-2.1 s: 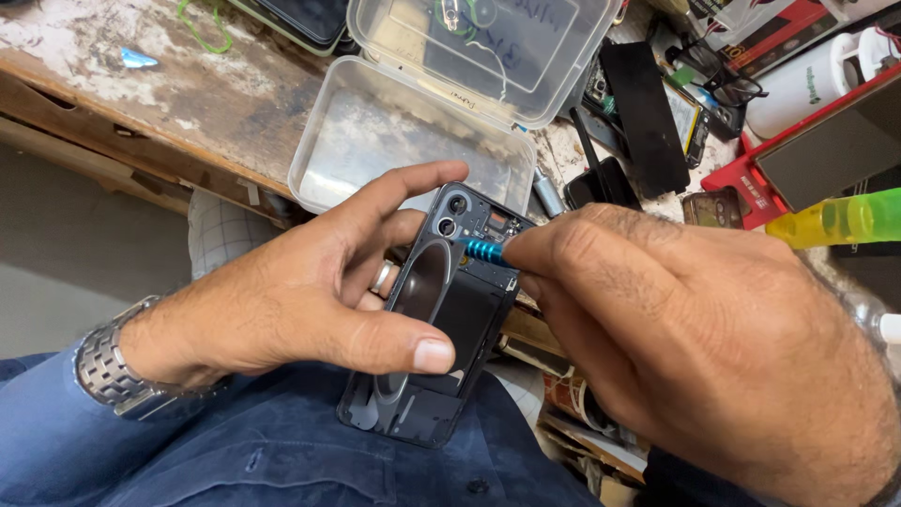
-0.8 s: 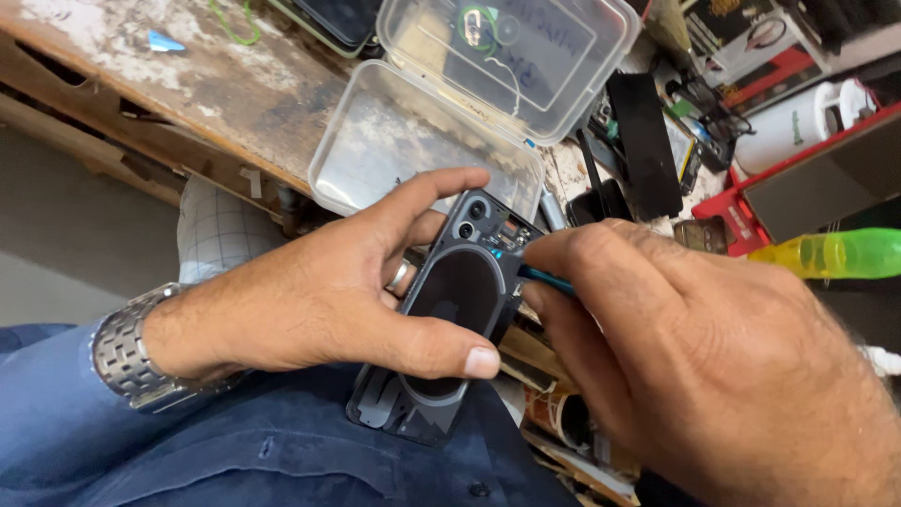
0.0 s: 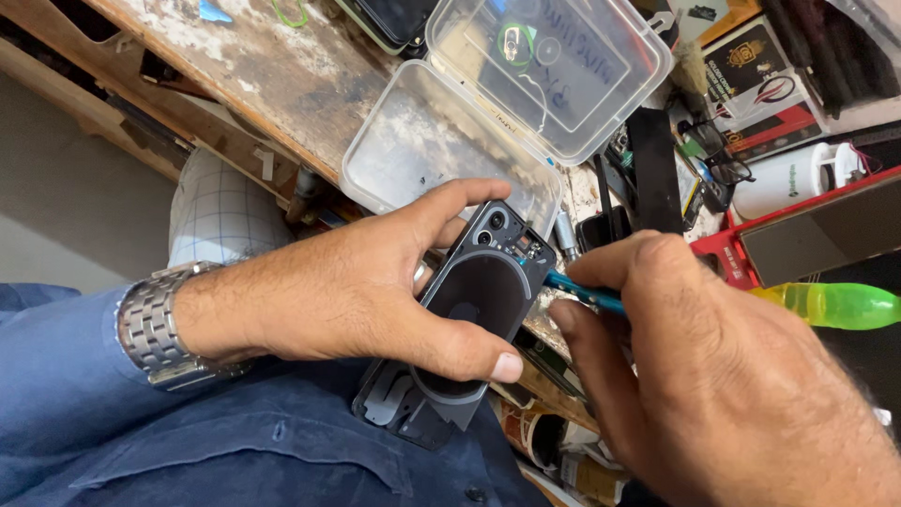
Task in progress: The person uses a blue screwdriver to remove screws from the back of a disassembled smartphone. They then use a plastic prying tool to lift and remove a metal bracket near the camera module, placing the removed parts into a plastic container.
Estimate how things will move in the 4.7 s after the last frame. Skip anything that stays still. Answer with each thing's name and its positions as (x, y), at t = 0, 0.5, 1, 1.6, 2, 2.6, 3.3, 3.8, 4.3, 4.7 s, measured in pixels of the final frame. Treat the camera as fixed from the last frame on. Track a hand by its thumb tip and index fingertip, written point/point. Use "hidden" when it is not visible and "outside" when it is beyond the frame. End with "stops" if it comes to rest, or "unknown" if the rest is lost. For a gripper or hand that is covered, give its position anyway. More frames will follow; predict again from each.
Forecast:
dark disassembled smartphone: (456, 324) (454, 324) (457, 322) (462, 317) (450, 319) (467, 335) (468, 340) (470, 337) (462, 336) (462, 332)
blue screwdriver: (591, 294) (578, 298) (586, 312) (637, 298) (729, 303) (661, 316) (596, 327) (603, 316) (696, 332) (599, 354)
left hand: (493, 363)/(505, 193) (490, 367)/(502, 194) (490, 368)/(506, 195) (500, 344)/(516, 184) (471, 318)/(529, 173) (465, 351)/(526, 234) (483, 355)/(494, 289) (475, 341)/(501, 301) (468, 336)/(484, 295) (469, 325)/(488, 288)
right hand: (566, 332)/(603, 273) (564, 330)/(590, 281) (557, 338)/(575, 281) (651, 313)/(682, 297) (817, 312)/(729, 318) (623, 294)/(612, 279) (527, 312)/(542, 295) (565, 301)/(559, 304) (705, 336)/(760, 327) (586, 356)/(652, 340)

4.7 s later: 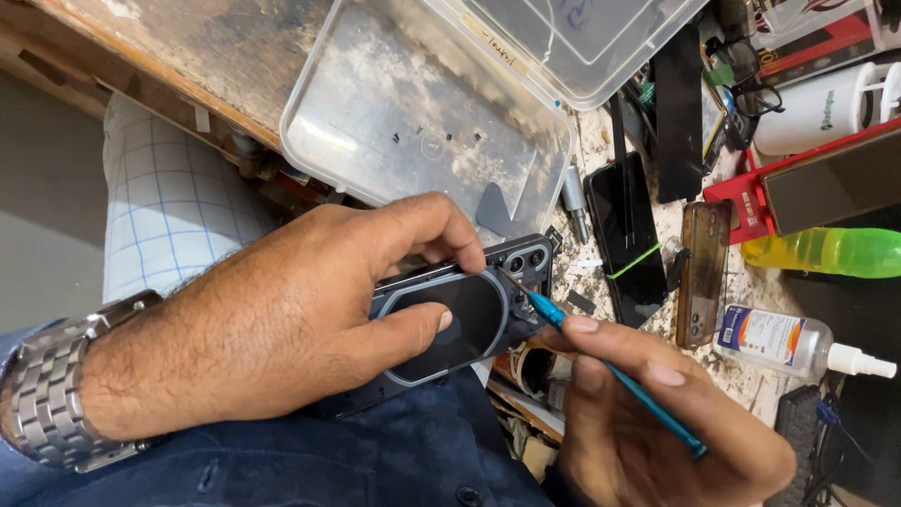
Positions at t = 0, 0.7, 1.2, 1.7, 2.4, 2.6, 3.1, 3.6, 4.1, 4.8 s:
dark disassembled smartphone: (432, 328) (433, 327) (436, 326) (432, 329) (449, 312) (482, 301) (464, 269) (431, 271) (442, 278) (441, 280)
blue screwdriver: (602, 361) (566, 328) (575, 335) (573, 329) (641, 318) (707, 317) (617, 249) (642, 305) (607, 288) (597, 285)
left hand: (441, 322)/(467, 271) (444, 313)/(477, 241) (444, 318)/(479, 247) (445, 321)/(484, 247) (431, 302)/(492, 209) (455, 265)/(513, 206) (422, 109)/(576, 229) (385, 115)/(527, 216) (423, 133)/(543, 231) (431, 139)/(536, 250)
right hand: (585, 358)/(674, 352) (568, 352)/(625, 336) (575, 370)/(613, 340) (584, 362)/(612, 342) (667, 348)/(713, 352) (714, 349)/(731, 337) (658, 269)/(654, 263) (659, 320)/(698, 319) (627, 301)/(678, 294) (616, 299)/(663, 290)

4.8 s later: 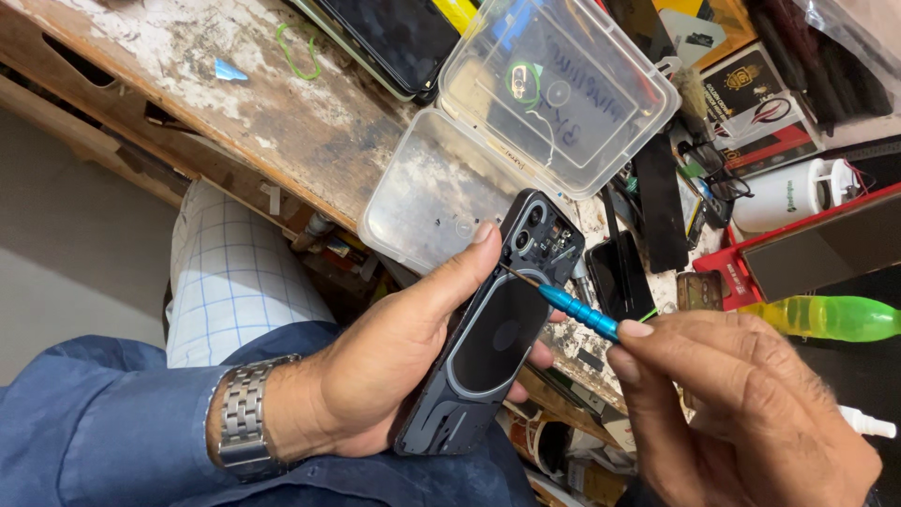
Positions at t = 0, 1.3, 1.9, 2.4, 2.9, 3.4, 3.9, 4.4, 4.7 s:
blue screwdriver: (602, 325) (610, 321) (608, 323) (606, 324) (602, 324) (600, 331) (581, 313) (596, 322) (625, 346)
left hand: (482, 229)/(555, 303) (492, 233)/(558, 318) (492, 240)/(548, 320) (494, 235)/(554, 319) (490, 235)/(555, 300) (496, 244)/(548, 297) (506, 244)/(557, 265) (510, 250)/(542, 232) (508, 244)/(557, 312)
right hand: (616, 335)/(646, 326) (622, 340)/(648, 312) (608, 344)/(643, 314) (613, 350)/(643, 304) (603, 362)/(621, 311) (584, 355)/(620, 304) (588, 347)/(607, 308) (590, 340)/(620, 304) (582, 350)/(629, 300)

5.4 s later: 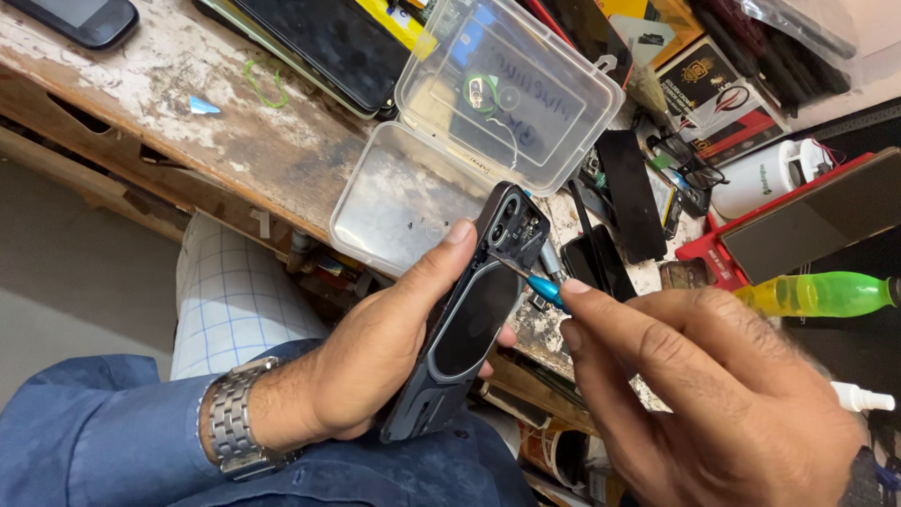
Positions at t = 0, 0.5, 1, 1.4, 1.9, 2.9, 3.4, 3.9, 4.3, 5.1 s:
dark disassembled smartphone: (466, 314) (488, 309) (489, 303) (490, 303) (492, 296) (519, 223) (480, 299) (482, 309) (477, 299) (466, 323)
blue screwdriver: (559, 299) (561, 294) (560, 299) (558, 300) (576, 304) (659, 357) (663, 333) (651, 311) (655, 316) (724, 356)
left hand: (458, 223)/(523, 285) (467, 239)/(517, 218) (474, 238)/(512, 200) (474, 239)/(510, 202) (481, 229)/(528, 178) (556, 253)/(550, 161) (445, 181)/(555, 234) (452, 209)/(550, 249) (444, 209)/(539, 243) (467, 231)/(532, 293)
right hand: (573, 335)/(582, 282) (572, 333)/(584, 271) (573, 335)/(582, 286) (575, 337)/(584, 287) (589, 335)/(604, 289) (655, 361)/(689, 348) (649, 343)/(664, 338) (635, 329)/(663, 319) (650, 324)/(664, 309) (716, 367)/(714, 329)

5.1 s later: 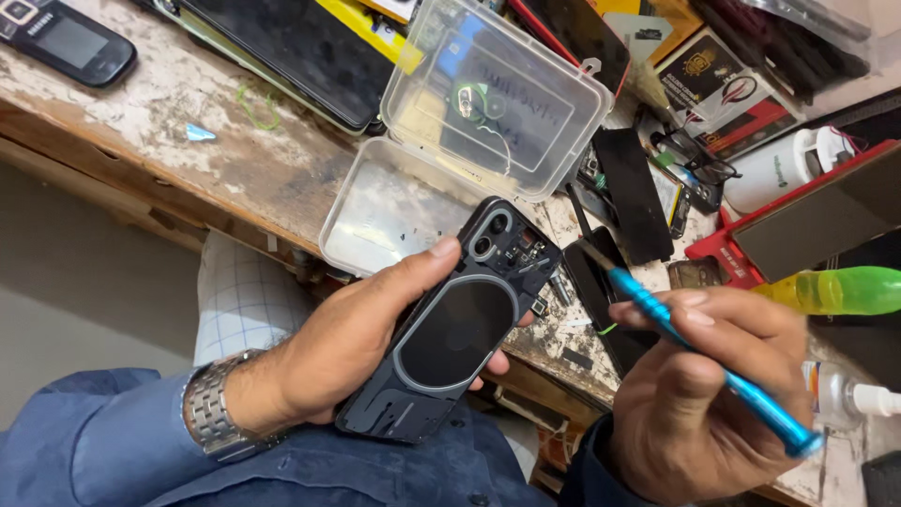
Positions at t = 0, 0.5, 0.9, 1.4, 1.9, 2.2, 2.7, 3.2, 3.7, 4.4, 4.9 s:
dark disassembled smartphone: (448, 327) (450, 310) (450, 305) (450, 303) (443, 310) (444, 313) (441, 315) (437, 309) (441, 307) (445, 312) (448, 313)
blue screwdriver: (697, 349) (589, 340) (552, 330) (539, 322) (603, 336) (584, 334) (569, 340) (529, 327) (516, 304) (536, 303) (537, 308)
left hand: (441, 237)/(515, 295) (436, 229)/(501, 292) (435, 223)/(499, 296) (432, 223)/(503, 292) (452, 266)/(489, 227) (469, 275)/(497, 222) (468, 283)/(492, 221) (458, 275)/(485, 208) (473, 287)/(487, 199) (471, 278)/(487, 213) (472, 278)/(486, 215)
right hand: (685, 360)/(690, 322) (573, 336)/(675, 322) (547, 333)/(627, 331) (539, 336)/(610, 348) (593, 331)/(695, 335) (572, 330)/(672, 318) (555, 337)/(642, 322) (522, 346)/(558, 326) (523, 326)/(541, 307) (544, 325)/(561, 306) (542, 321)/(559, 305)

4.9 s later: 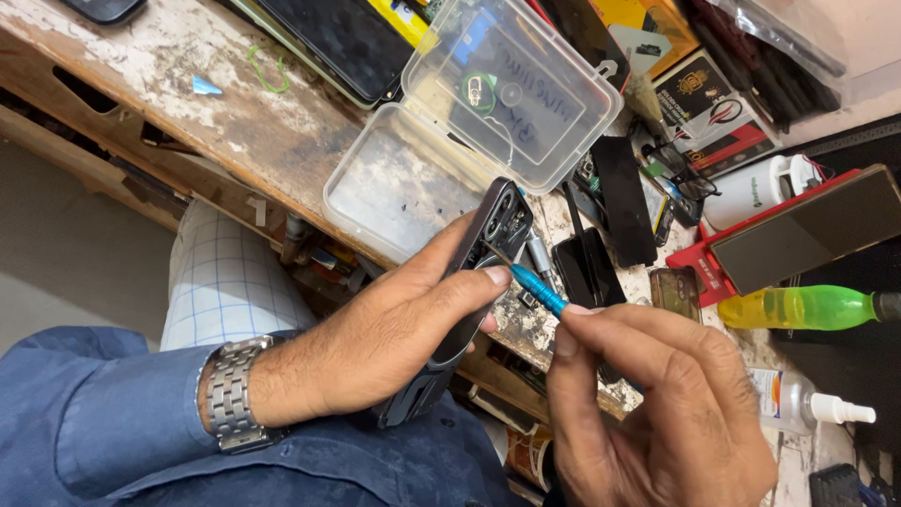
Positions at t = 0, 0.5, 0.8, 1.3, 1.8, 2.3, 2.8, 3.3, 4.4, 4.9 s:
left hand: (489, 272)/(498, 208) (486, 277)/(503, 215) (487, 279)/(507, 222) (487, 283)/(512, 239) (486, 277)/(504, 217) (486, 277)/(507, 221) (490, 281)/(516, 233) (490, 285)/(518, 235) (488, 284)/(518, 241) (490, 284)/(515, 226)
right hand: (562, 321)/(587, 307) (559, 321)/(587, 304) (568, 316)/(591, 295) (561, 328)/(584, 299) (560, 329)/(581, 310) (559, 334)/(585, 300) (570, 327)/(598, 295) (573, 322)/(600, 287) (566, 326)/(591, 300) (563, 325)/(585, 298)

